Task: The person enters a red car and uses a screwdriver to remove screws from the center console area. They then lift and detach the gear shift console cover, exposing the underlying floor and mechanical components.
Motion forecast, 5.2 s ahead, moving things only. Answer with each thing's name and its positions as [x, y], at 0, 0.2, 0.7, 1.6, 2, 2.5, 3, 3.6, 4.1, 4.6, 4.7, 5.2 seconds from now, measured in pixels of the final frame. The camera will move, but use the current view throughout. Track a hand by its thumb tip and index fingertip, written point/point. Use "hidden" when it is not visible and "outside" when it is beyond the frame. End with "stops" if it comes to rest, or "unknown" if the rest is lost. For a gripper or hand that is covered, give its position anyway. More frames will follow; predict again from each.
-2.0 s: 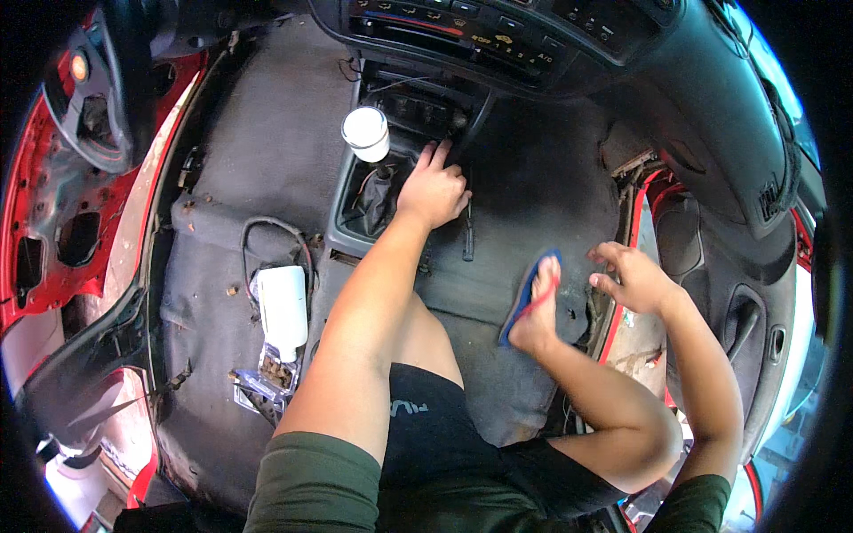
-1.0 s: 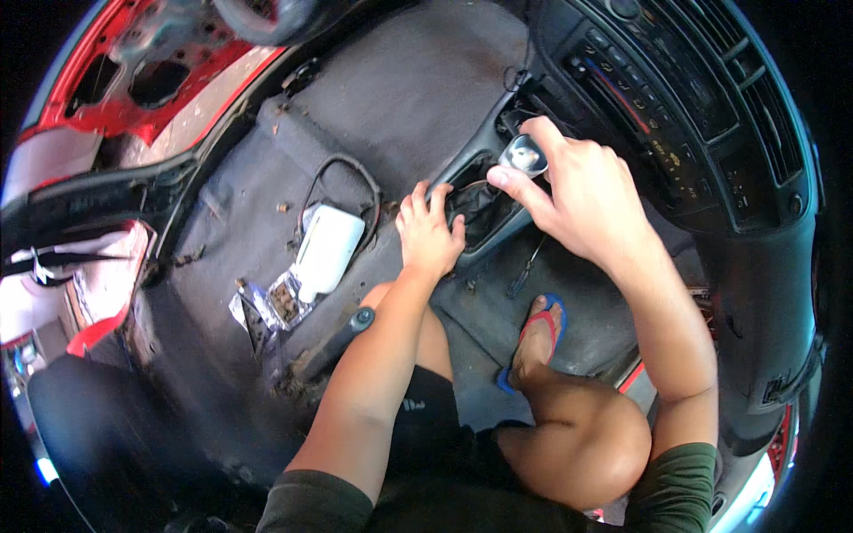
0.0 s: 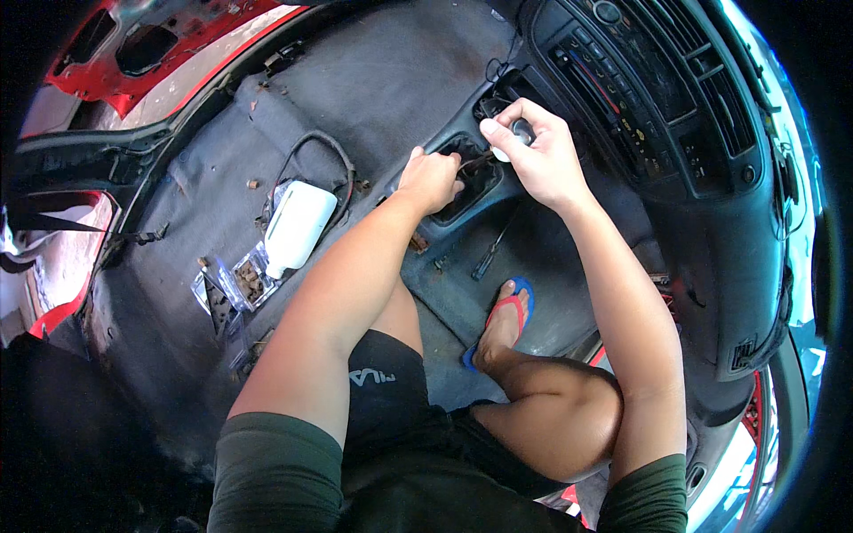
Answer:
silver gear shift knob: [516, 136] [511, 133] [500, 133] hidden hidden hidden hidden [574, 90] [783, 290] [788, 240] stops
left hand: [460, 186]/[452, 174] [447, 198]/[439, 192] [503, 171]/[503, 146] [486, 139]/[483, 109] [491, 147]/[491, 121] [488, 155]/[491, 131] [490, 161]/[495, 140] [495, 161]/[494, 153] [496, 154]/[488, 149] [485, 152]/[476, 150] [485, 152]/[475, 151] [484, 163]/[476, 133]
right hand: [483, 125]/[499, 135] [477, 121]/[493, 136] [466, 133]/[485, 143] [460, 136]/[479, 121] [471, 144]/[481, 133] [482, 148]/[473, 123] [485, 150]/[483, 125] [587, 104]/[602, 77] [786, 273]/[789, 293] [777, 281]/[789, 283] [772, 301]/[781, 300] [765, 301]/[773, 300]

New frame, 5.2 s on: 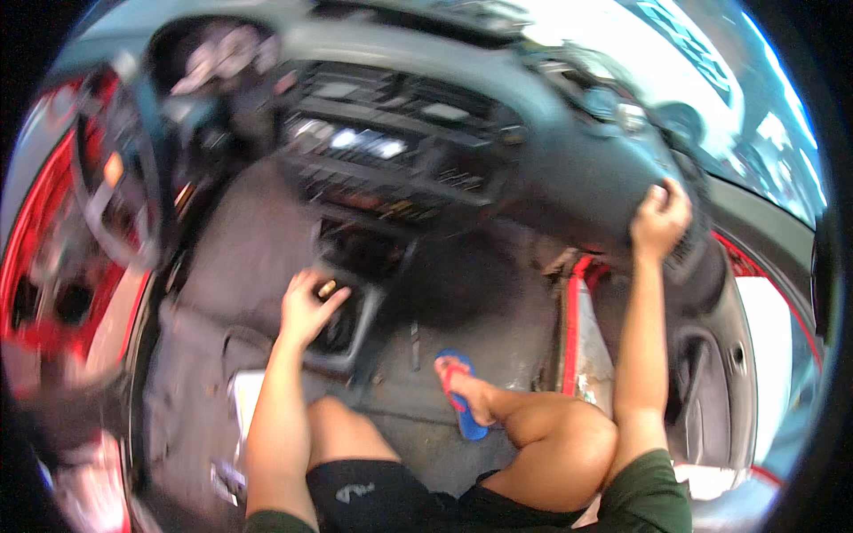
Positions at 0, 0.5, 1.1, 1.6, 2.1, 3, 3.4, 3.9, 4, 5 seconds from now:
black-handled screwdriver: [414, 337] [414, 337] [412, 345] [293, 371] [204, 324] [225, 342] [461, 293] [463, 333] [450, 336] [489, 377]
left hand: [340, 297]/[323, 278] [311, 331]/[297, 320] [316, 335]/[301, 321] [228, 407]/[217, 408] [220, 399]/[191, 422] [207, 400]/[183, 411] [231, 431]/[227, 422] [282, 434]/[285, 447] [282, 434]/[286, 447] [403, 314]/[407, 320]
right hand: [653, 189]/[661, 179] [458, 321]/[449, 307] [419, 364]/[409, 361] [325, 401]/[299, 375] [217, 332]/[204, 315] [268, 336]/[266, 310] [470, 301]/[480, 295] [457, 342]/[456, 330] [458, 346]/[458, 330] [500, 380]/[499, 380]

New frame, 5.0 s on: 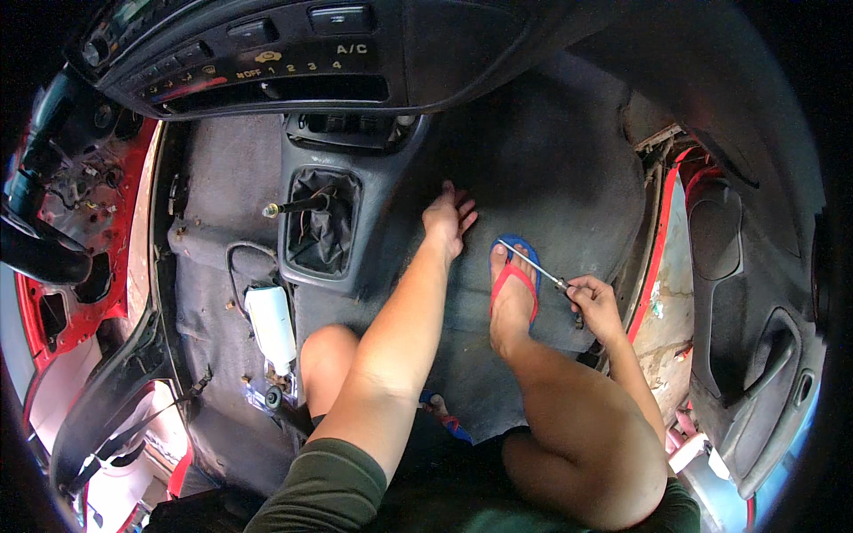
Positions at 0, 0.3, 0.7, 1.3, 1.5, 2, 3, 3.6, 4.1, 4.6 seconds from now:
black-handled screwdriver: [557, 282] [542, 277] [457, 279] [173, 328] [180, 317] [246, 279] [222, 222] [254, 128] [255, 132] [267, 118]
left hand: [446, 185]/[454, 190] [447, 273]/[435, 250] [223, 321]/[215, 314] [238, 313]/[228, 318] stops
right hand: [569, 291]/[568, 289] [556, 288]/[555, 276] [492, 286]/[497, 241] [179, 380]/[161, 331] [201, 330]/[188, 314] [243, 307]/[246, 306] [189, 212]/[207, 209] [214, 127]/[232, 125] [216, 136]/[236, 130] [218, 120]/[237, 108]

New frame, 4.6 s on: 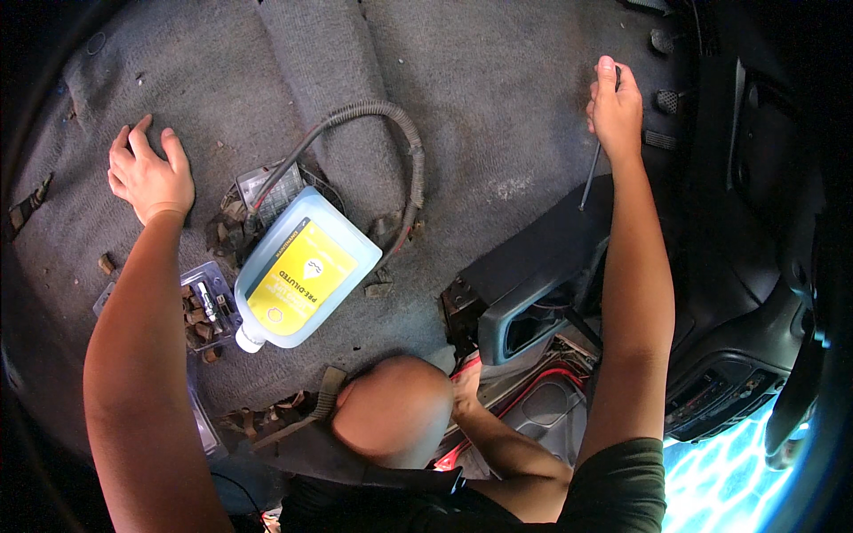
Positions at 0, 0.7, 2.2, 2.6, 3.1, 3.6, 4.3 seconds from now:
right hand: [602, 58]/[595, 69] [589, 55]/[581, 78] [602, 76]/[600, 76] [614, 86]/[603, 88] [623, 88]/[608, 96] [613, 90]/[610, 98] [605, 85]/[585, 93]

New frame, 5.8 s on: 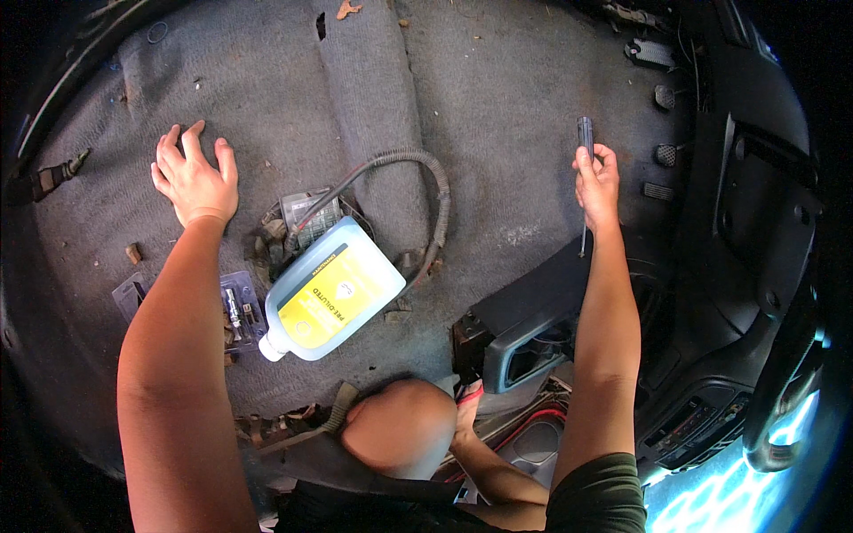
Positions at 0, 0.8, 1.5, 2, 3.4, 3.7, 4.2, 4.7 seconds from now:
black-handled screwdriver: [586, 184] [583, 184] [480, 176] [480, 176] [480, 176] [480, 176] [548, 127] [662, 166]
right hand: [594, 147]/[581, 150] [593, 145]/[571, 152] [568, 230]/[580, 221] [540, 218]/[541, 206] [544, 398]/[543, 391] [507, 324]/[509, 322] [550, 139]/[562, 123] [661, 151]/[680, 119]

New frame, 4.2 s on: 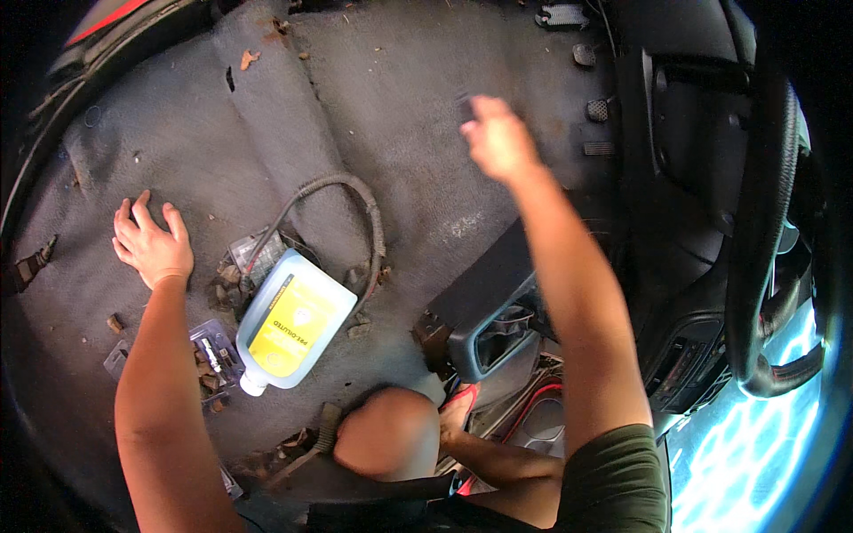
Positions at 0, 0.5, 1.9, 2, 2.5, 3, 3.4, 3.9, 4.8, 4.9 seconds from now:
black-handled screwdriver: [471, 117] [597, 126] [597, 138] [597, 137] [593, 141] [598, 148] [596, 130] [596, 123] stops
right hand: [475, 129]/[484, 109] [593, 111]/[605, 75] [593, 120]/[602, 84] [593, 121]/[602, 85] [590, 95]/[600, 95] [594, 90]/[593, 102] [591, 96]/[601, 102] [592, 100]/[602, 101] [588, 100]/[595, 101] [591, 102]/[598, 107]

